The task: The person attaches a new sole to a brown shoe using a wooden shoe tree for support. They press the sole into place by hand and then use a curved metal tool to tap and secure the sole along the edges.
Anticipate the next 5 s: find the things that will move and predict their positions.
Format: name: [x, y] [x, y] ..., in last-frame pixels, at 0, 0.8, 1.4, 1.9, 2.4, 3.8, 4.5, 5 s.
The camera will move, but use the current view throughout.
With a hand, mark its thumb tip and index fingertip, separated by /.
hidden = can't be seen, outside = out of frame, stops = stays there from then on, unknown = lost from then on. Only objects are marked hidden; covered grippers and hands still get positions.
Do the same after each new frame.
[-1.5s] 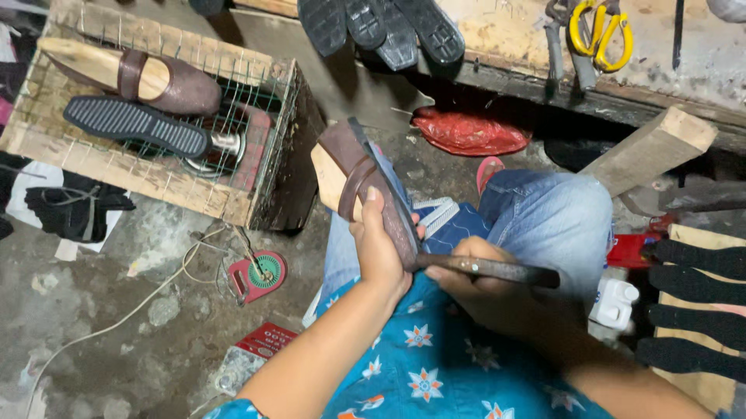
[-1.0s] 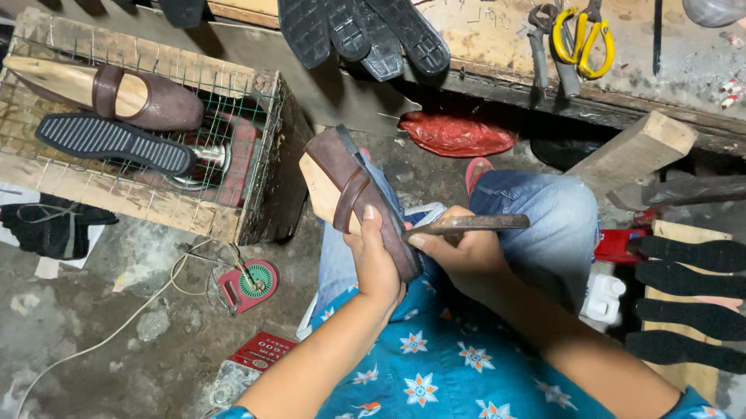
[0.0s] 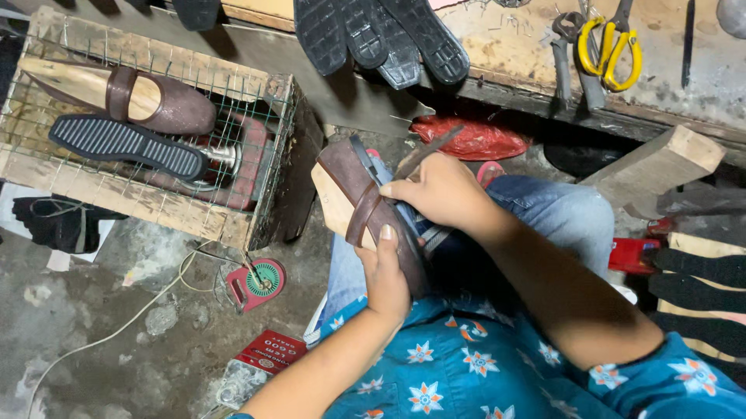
brown shoe with black sole on wooden last: [366, 209] [366, 244] [377, 253] [382, 251] [381, 244] [391, 250] stops
curved metal tool: [427, 151] [449, 269] [484, 263] [460, 285] [449, 262] [482, 294] [473, 246] [447, 272]
left hand: [385, 233]/[375, 218] [308, 188]/[305, 172] [347, 194]/[329, 193] [356, 190]/[332, 184] [354, 184]/[335, 184] [376, 184]/[349, 172] [374, 184]/[350, 182] [378, 183]/[363, 185]
right hand: [392, 193]/[404, 189] [429, 292]/[431, 249] [465, 277]/[465, 245] [430, 280]/[423, 248] [426, 268]/[421, 243] [455, 278]/[444, 259] [457, 268]/[449, 231] [432, 278]/[428, 247]

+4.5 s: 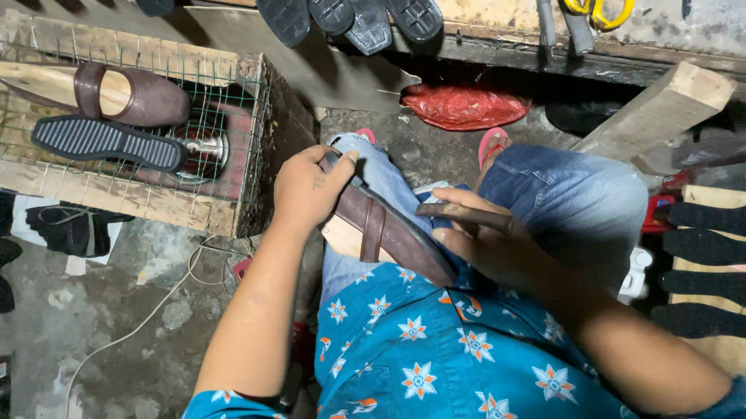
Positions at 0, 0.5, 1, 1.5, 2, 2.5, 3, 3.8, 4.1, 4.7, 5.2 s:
curved metal tool: [464, 214] [437, 242] [434, 228] [437, 236] [446, 228] [438, 217] [451, 234] [434, 227] [433, 211] [431, 188] [454, 232]
left hand: [356, 158]/[334, 160] [361, 158]/[348, 162] [370, 160]/[356, 164] [372, 160]/[355, 169] [377, 158]/[354, 165] [378, 157]/[355, 162] [377, 158]/[354, 161] [376, 157]/[355, 163] [383, 158]/[361, 163] [375, 147]/[368, 159] [373, 148]/[366, 162]
right hand: [449, 238]/[438, 200] [422, 249]/[414, 218] [419, 237]/[413, 210] [418, 241]/[409, 210] [421, 234]/[417, 211] [421, 225]/[414, 200] [425, 235]/[416, 211] [419, 234]/[414, 215] [417, 216]/[417, 184] [409, 215]/[420, 165] [434, 238]/[430, 210]

